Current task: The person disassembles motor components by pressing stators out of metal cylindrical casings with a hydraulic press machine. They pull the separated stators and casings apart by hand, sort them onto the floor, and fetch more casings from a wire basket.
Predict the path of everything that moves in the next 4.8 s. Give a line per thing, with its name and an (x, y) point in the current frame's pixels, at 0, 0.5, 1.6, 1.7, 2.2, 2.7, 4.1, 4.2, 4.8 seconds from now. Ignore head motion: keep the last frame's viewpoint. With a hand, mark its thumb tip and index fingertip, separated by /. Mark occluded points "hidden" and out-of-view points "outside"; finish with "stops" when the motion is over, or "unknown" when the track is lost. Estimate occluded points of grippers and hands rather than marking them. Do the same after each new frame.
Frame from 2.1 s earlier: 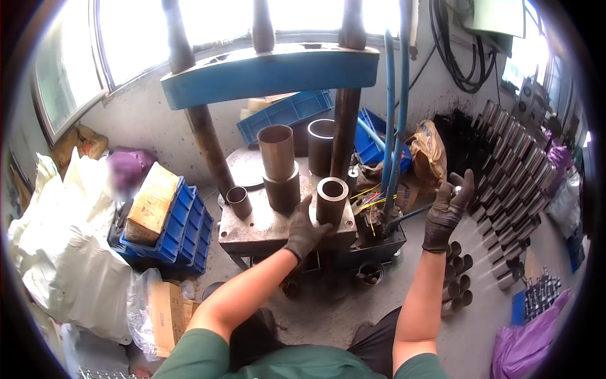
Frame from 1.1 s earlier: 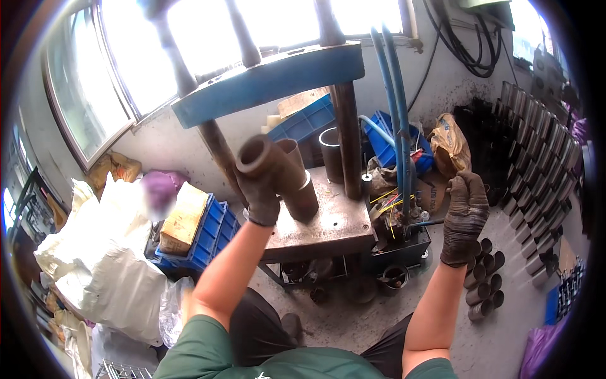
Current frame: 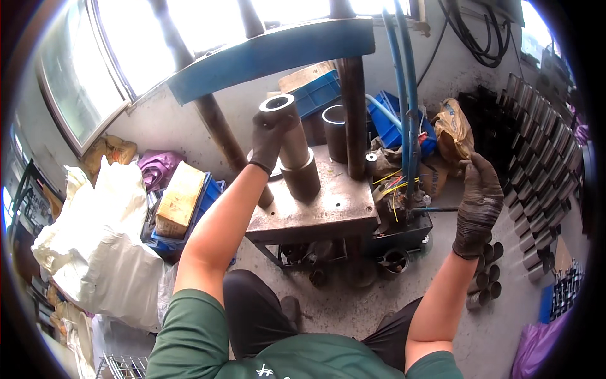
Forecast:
short narrow steel tube: (265, 197) (258, 191) (272, 89) (271, 89) (273, 90) (276, 96) (288, 112) stops
blue press lever with ball knob: (445, 208) (447, 210) (435, 219) (430, 225) (427, 251) (425, 250) (426, 246) (426, 245) (430, 185)
left hand: (290, 118)/(282, 112) (271, 188)/(256, 190) (288, 97)/(267, 94) (287, 97)/(265, 94) (288, 100)/(265, 96) (293, 103)/(270, 99) (304, 118)/(279, 109) (303, 118)/(278, 110) (301, 119)/(279, 97)
right hand: (468, 167)/(469, 155) (491, 167)/(491, 146) (452, 194)/(449, 189) (445, 218)/(443, 202) (423, 310)/(433, 306) (423, 303)/(435, 305) (434, 291)/(445, 297) (434, 289)/(445, 294) (447, 126)/(445, 120)

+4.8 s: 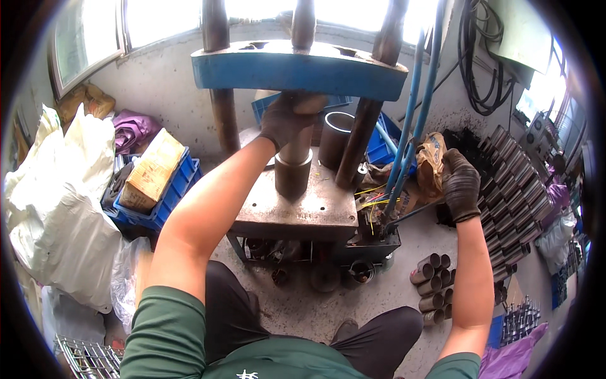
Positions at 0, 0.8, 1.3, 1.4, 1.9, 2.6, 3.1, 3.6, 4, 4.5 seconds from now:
short narrow steel tube: (305, 104) (261, 181) (255, 176) stops
shiny steel motor casing: (296, 144) (296, 144) (296, 144) (296, 144) (299, 136) (295, 141) (347, 225) (334, 222) (329, 221) (315, 218)
blue press lever with ball knob: (420, 208) (418, 242) (411, 249) stops
left hand: (315, 118)/(298, 90) (268, 185)/(258, 167) (275, 179)/(274, 172) (289, 191)/(289, 186) (313, 218)/(311, 204) (326, 197)/(317, 180) (348, 247)/(330, 199) (320, 215)/(330, 207) (313, 213)/(326, 218) (297, 200)/(320, 209)
right hand: (448, 163)/(448, 157) (445, 242)/(450, 235) (367, 236)/(368, 222) (341, 205)/(343, 191) (295, 125)/(306, 126) (322, 129)/(317, 126) (343, 236)/(344, 215) (365, 236)/(333, 226) (332, 246)/(344, 224) (329, 252)/(350, 225)

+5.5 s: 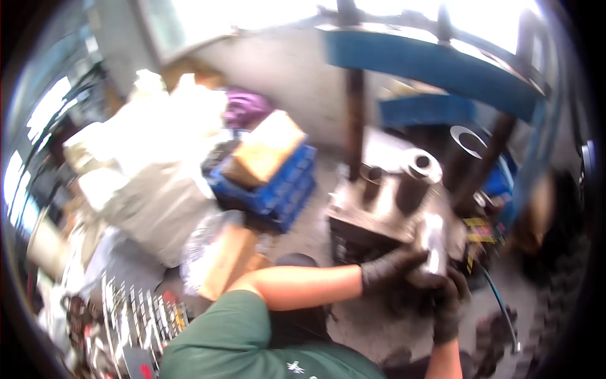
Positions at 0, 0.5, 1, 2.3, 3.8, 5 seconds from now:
thick-walled steel pressing cylinder: (422, 163) (422, 163) (422, 163) (405, 192) hidden (406, 207)
shiny steel motor casing: (429, 248) (164, 78) hidden hidden hidden hidden
wide dark steel support cylinder: (415, 185) (415, 185) (415, 185) (433, 204) (436, 199) (424, 174)
dull steel inner sleeve: hidden hidden hidden hidden (356, 206) (431, 226)
left hand: (424, 249)/(434, 260) (163, 95)/(178, 93) (308, 139)/(318, 143) (408, 190)/(404, 179) (336, 183)/(334, 175) (413, 222)/(414, 193)
right hand: (446, 280)/(442, 274) (422, 282)/(420, 270) (408, 286)/(410, 275) (431, 224)/(456, 195) (432, 218)/(440, 205) (449, 235)/(439, 227)

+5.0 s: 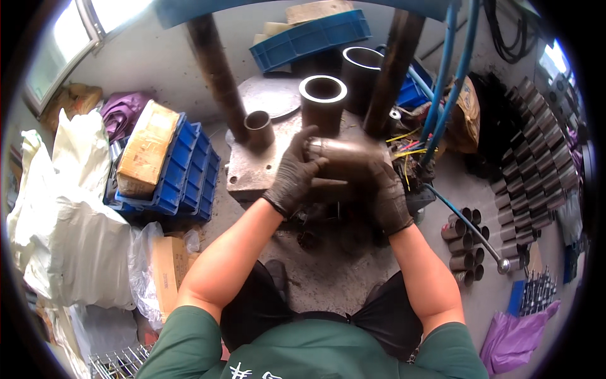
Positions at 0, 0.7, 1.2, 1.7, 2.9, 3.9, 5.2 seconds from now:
thick-walled steel pressing cylinder: (311, 149) hidden hidden hidden (357, 147) stops
dull steel inner sleeve: (347, 159) (331, 154) (323, 159) (329, 152) (332, 219) (420, 233) outside
stator with coloured wires: hidden hidden hidden hidden (328, 202) (408, 229) outside
left hand: (324, 162)/(315, 130) (305, 146)/(299, 125) (296, 150)/(290, 137) (298, 144)/(294, 132) (308, 190)/(324, 166) (328, 189)/(333, 172) (304, 239)/(313, 237)
right hand: (372, 162)/(357, 157) (356, 161)/(350, 157) (345, 164)/(344, 163) (353, 156)/(353, 155) (360, 184)/(340, 208) (416, 242)/(420, 229) outside

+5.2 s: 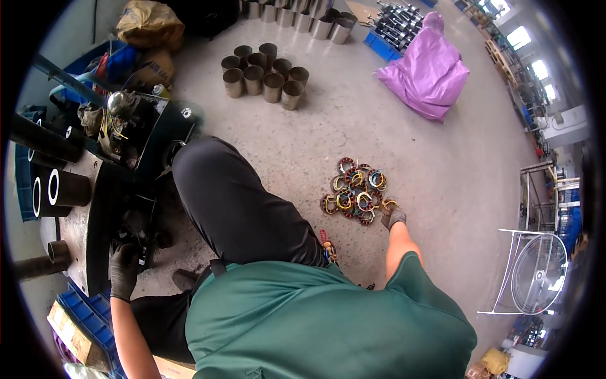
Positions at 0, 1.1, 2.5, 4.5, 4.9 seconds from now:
dull steel inner sleeve: (389, 214) (290, 99) hidden hidden hidden
shiny steel motor casing with wires: hidden hidden outside (77, 362) (109, 227)
left hand: (137, 255)/(137, 247) (115, 249)/(115, 252) outside unknown
right hand: (389, 205)/(387, 208) (288, 108)/(294, 107) (150, 210)/(147, 206) (126, 259)/(89, 241) (129, 247)/(97, 213)

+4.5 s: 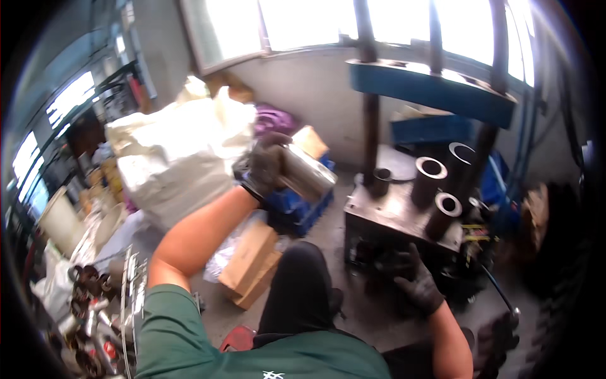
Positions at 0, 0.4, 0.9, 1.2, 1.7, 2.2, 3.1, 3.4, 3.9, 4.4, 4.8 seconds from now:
shiny steel motor casing with wires: (303, 171) (418, 265) (424, 274) (434, 267) (470, 223) (441, 159) (437, 160) (438, 161) (430, 160) stops
left hand: (272, 142)/(279, 140) (403, 243)/(412, 240) (412, 255)/(419, 256) (418, 248)/(426, 248) (438, 269)/(440, 272) (419, 297)/(422, 296) (418, 302)/(422, 303) (416, 304)/(419, 303) (414, 304)/(418, 303) (429, 279)/(430, 273) (431, 262)/(433, 255)
right hand: (398, 285)/(413, 246) (412, 295)/(435, 260) (412, 295)/(444, 262) (438, 280)/(466, 257) (491, 232)/(486, 220) (452, 151)/(460, 145) (434, 142)/(446, 142) (433, 141)/(444, 143) (427, 147)/(434, 149) (439, 158)/(441, 153) (501, 312)/(506, 303)

